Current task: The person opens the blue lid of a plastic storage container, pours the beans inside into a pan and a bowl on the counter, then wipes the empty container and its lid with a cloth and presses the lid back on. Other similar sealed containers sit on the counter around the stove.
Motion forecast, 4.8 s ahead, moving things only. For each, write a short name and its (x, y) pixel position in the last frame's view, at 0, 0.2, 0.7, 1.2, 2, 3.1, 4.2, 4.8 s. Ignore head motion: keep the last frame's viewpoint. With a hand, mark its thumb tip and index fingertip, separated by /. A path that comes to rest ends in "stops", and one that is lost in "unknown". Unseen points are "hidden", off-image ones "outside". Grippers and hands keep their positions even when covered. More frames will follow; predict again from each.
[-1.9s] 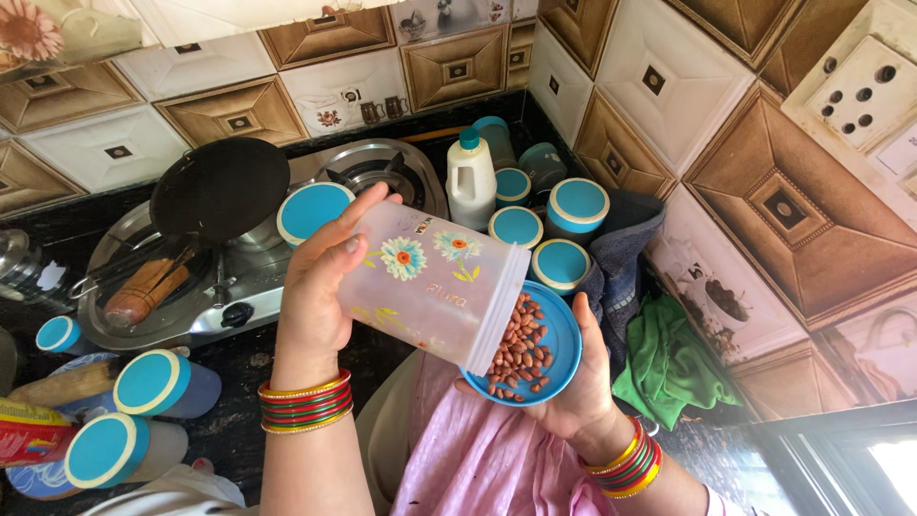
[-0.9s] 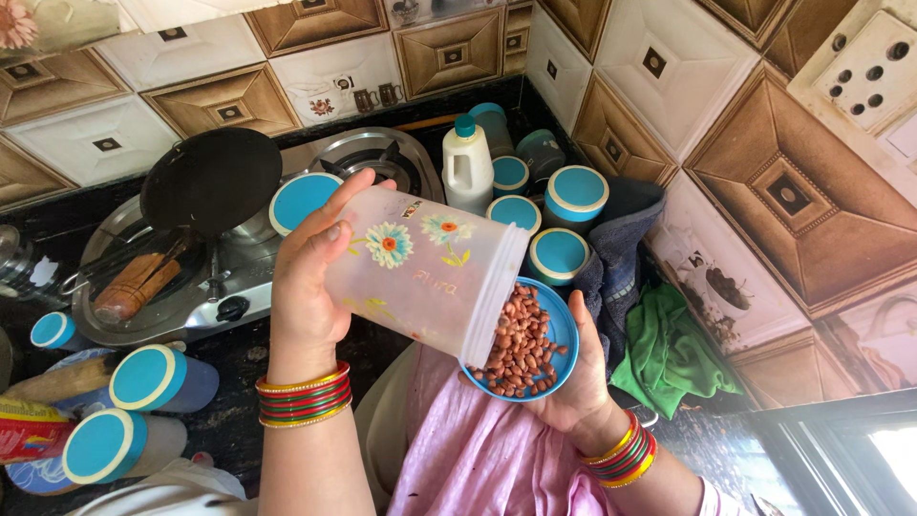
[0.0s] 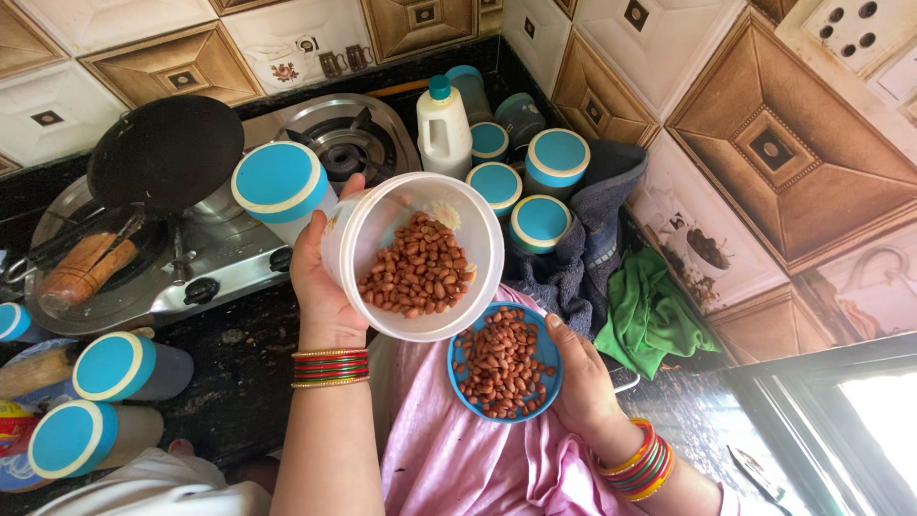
translucent plastic container with flower print: (415, 255) (410, 228) (486, 248) (494, 239) (497, 250) (499, 246) (506, 247) (506, 250)
round blue lid: (504, 361) (493, 359) (467, 379) stops
reddish-brown beans: (502, 361) (490, 360) (464, 379) stops
left hand: (312, 212)/(361, 180) (327, 210)/(368, 181) (396, 223)/(447, 210) (400, 218)/(453, 201) (400, 219)/(455, 194) stops
right hand: (557, 321)/(515, 326) (544, 315)/(522, 328) (540, 321)/(525, 327) (517, 396)/(515, 374) (522, 383)/(524, 372) (514, 373)/(501, 359) (547, 378)/(529, 373) (503, 402)/(504, 382)

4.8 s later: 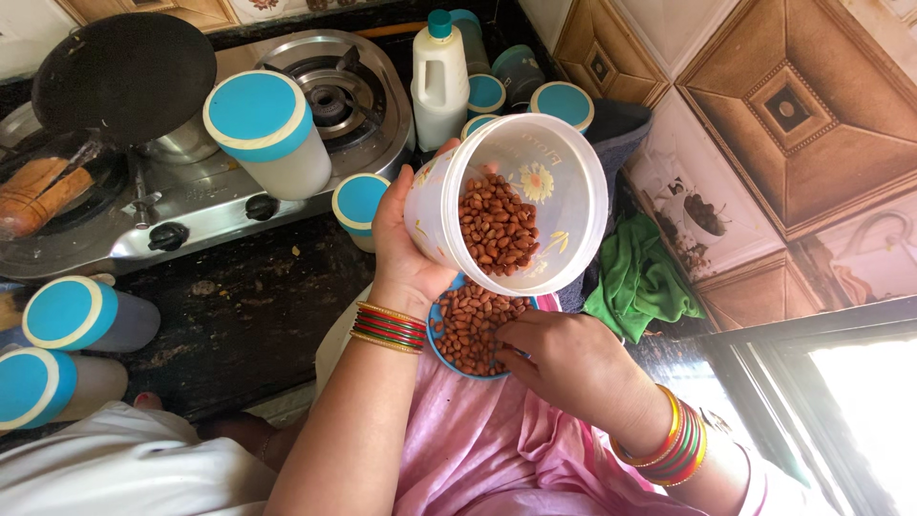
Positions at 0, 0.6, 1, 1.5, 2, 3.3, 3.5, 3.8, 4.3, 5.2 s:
translucent plastic container with flower print: (509, 205) (503, 250) (498, 250) (499, 250) (501, 248) (490, 261) (489, 266) (490, 266) (482, 266) (463, 194)
left hand: (402, 166)/(461, 143) (394, 175)/(455, 142) (388, 177)/(450, 141) (402, 180)/(461, 146) (413, 181)/(473, 152) (392, 182)/(460, 152) (382, 179)/(452, 146) (379, 176)/(453, 144) (396, 157)/(471, 129) (330, 147)/(394, 92)
right hand: (502, 361)/(502, 342) (614, 299)/(593, 287) (616, 287)/(625, 268) (553, 313)/(507, 294) (548, 303)/(509, 295) (536, 340)/(520, 325) (625, 201)/(611, 193) (618, 191)/(604, 210) (657, 354)/(658, 347) (667, 332)/(628, 152)

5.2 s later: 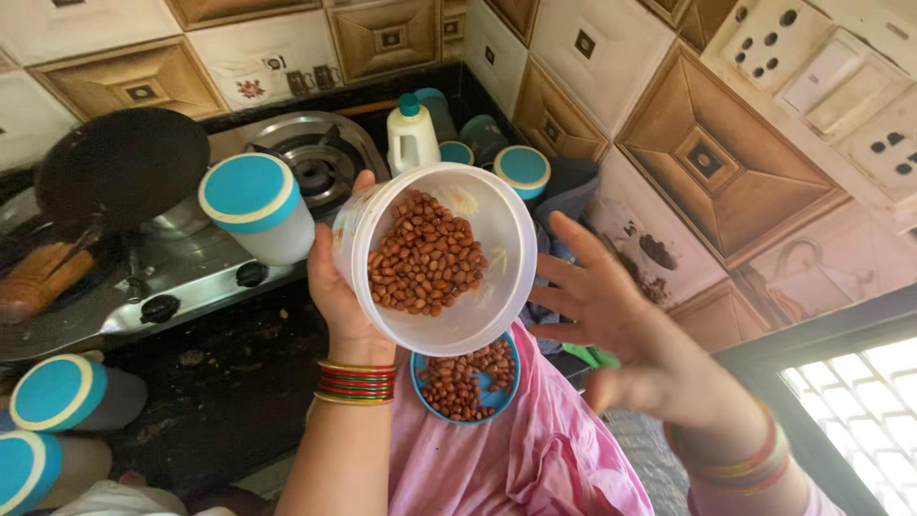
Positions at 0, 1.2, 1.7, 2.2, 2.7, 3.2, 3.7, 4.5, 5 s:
translucent plastic container with flower print: (437, 258) (422, 243) (433, 274) (407, 284) (384, 282) (361, 274) (300, 245) (247, 223) (56, 104)
round blue lid: (464, 376) (464, 376) (464, 376) (464, 376) (464, 376) (475, 373) (468, 369) (308, 257) (221, 151)
reddish-brown beans: (461, 378) (461, 378) (461, 378) (461, 378) (461, 378) (474, 373) (468, 368) (316, 258) (219, 153)
left hand: (316, 225)/(373, 174) (332, 227)/(344, 148) (338, 213)/(378, 208) (294, 216)/(369, 209) (272, 221)/(355, 210) (251, 225)/(328, 205) (186, 239)/(259, 204) (109, 253)/(193, 208) outside/(44, 114)
right hand: (605, 376)/(568, 221) (499, 249)/(494, 197) (500, 269)/(492, 223) (491, 271)/(475, 231) (522, 285)/(506, 280) (528, 344)/(522, 338) (512, 347)/(506, 347) (405, 236)/(400, 241) (320, 152)/(317, 166)

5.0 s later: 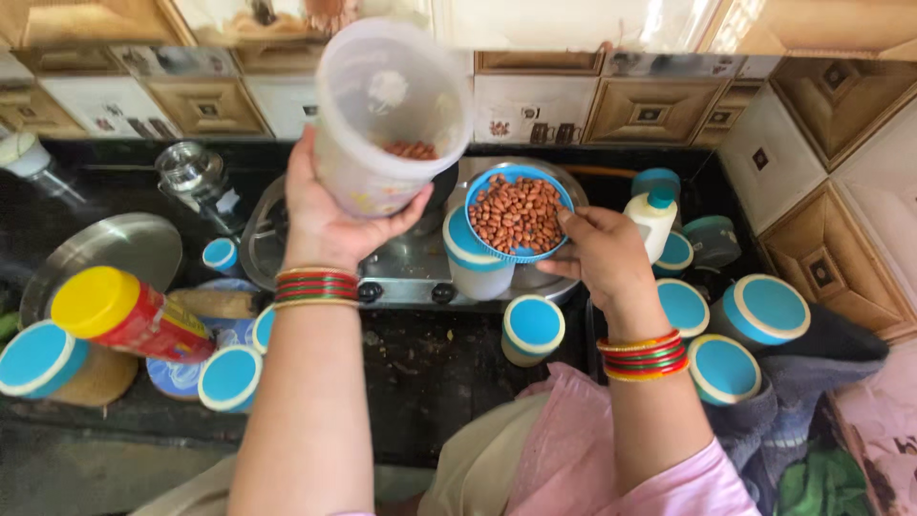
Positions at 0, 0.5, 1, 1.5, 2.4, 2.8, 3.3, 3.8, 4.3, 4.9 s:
translucent plastic container with flower print: (390, 118) (273, 183) (213, 180) (295, 162) (347, 123) (350, 108) (319, 197) (374, 242) (415, 298) (507, 316)
round blue lid: (519, 212) (516, 227) (480, 239) (445, 149) (403, 99) (428, 85) (541, 250) (448, 362) (439, 400) (439, 400)
reddish-brown beans: (517, 214) (513, 231) (480, 243) (450, 159) (391, 175) stops
left hand: (306, 125)/(375, 121) (173, 210)/(252, 178) (92, 211)/(161, 173) (213, 149)/(261, 156) (327, 77)/(294, 77) (344, 75)/(292, 53) (219, 138)/(295, 117) (268, 205)/(350, 171) (315, 248)/(392, 228) (425, 259)/(467, 261)
right hand: (566, 213)/(552, 221) (557, 229)/(543, 235) (524, 236)/(511, 239) (486, 147)/(482, 158) (425, 152)/(433, 125) (446, 139)/(459, 118) (578, 263)/(592, 252) (473, 345)/(481, 338) (479, 325)/(483, 309) (436, 325)/(439, 289)

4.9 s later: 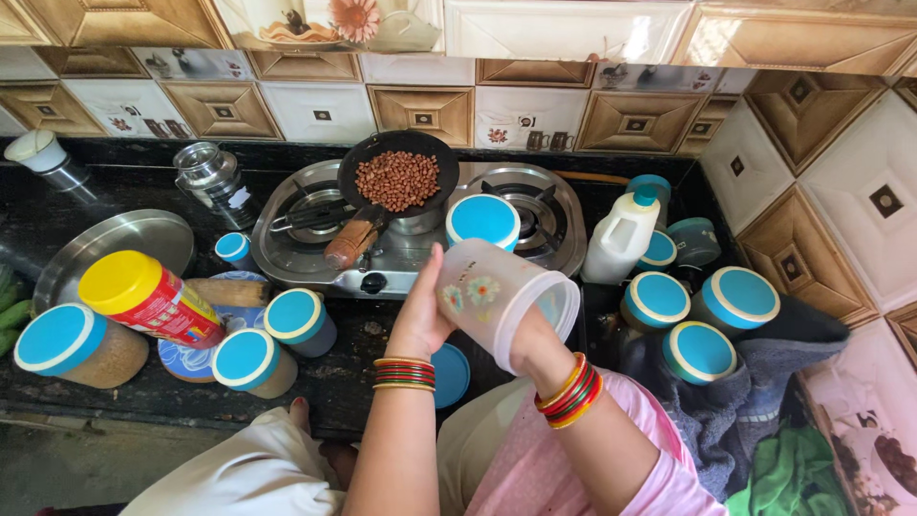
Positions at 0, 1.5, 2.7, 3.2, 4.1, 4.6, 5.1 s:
translucent plastic container with flower print: (504, 301) (486, 310) (422, 314) (482, 321) (492, 318) (491, 319) (437, 301)
left hand: (432, 246)/(469, 252) (425, 255)/(462, 265) (394, 269)/(441, 269) (418, 266)/(455, 274) (446, 262)/(463, 276) (443, 260)/(460, 275) (377, 262)/(436, 254)
right hand: (442, 299)/(444, 270) (491, 313)/(481, 307) (484, 313)/(480, 316) (435, 319)/(437, 289) (436, 313)/(441, 307) (444, 312)/(449, 306) (585, 249)/(567, 247)

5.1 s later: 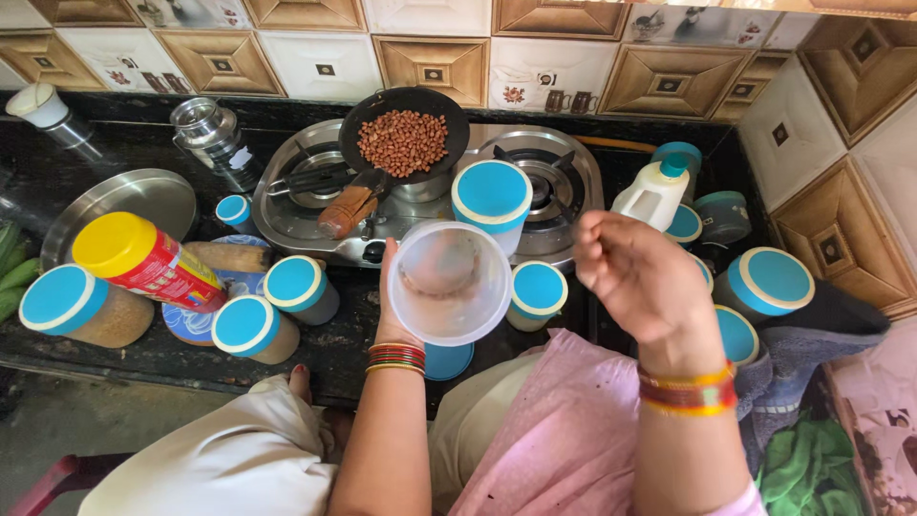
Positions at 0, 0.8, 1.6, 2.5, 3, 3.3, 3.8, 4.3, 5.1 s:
translucent plastic container with flower print: (449, 282) (478, 249) (363, 197) (233, 257) (271, 201) (289, 268) (337, 323) (325, 299) (395, 326)
round blue lid: (447, 358) (447, 358) (447, 358) (447, 358) (447, 358) (447, 358) (450, 344) (479, 311) (516, 384)
left hand: (386, 240)/(449, 232) (354, 198)/(448, 173) (264, 217)/(320, 163) (167, 287)/(184, 226) (190, 279)/(224, 215) (169, 299)/(221, 228) (228, 330)/(289, 266) (218, 313)/(271, 252) (233, 300)/(344, 252)
right hand: (612, 235)/(593, 232) (538, 269)/(523, 265) (514, 276)/(495, 283) (425, 140)/(417, 130) (379, 296)/(396, 221) (421, 321)/(410, 303) (452, 380)/(446, 372) (517, 297)/(507, 286) (606, 245)/(546, 288)

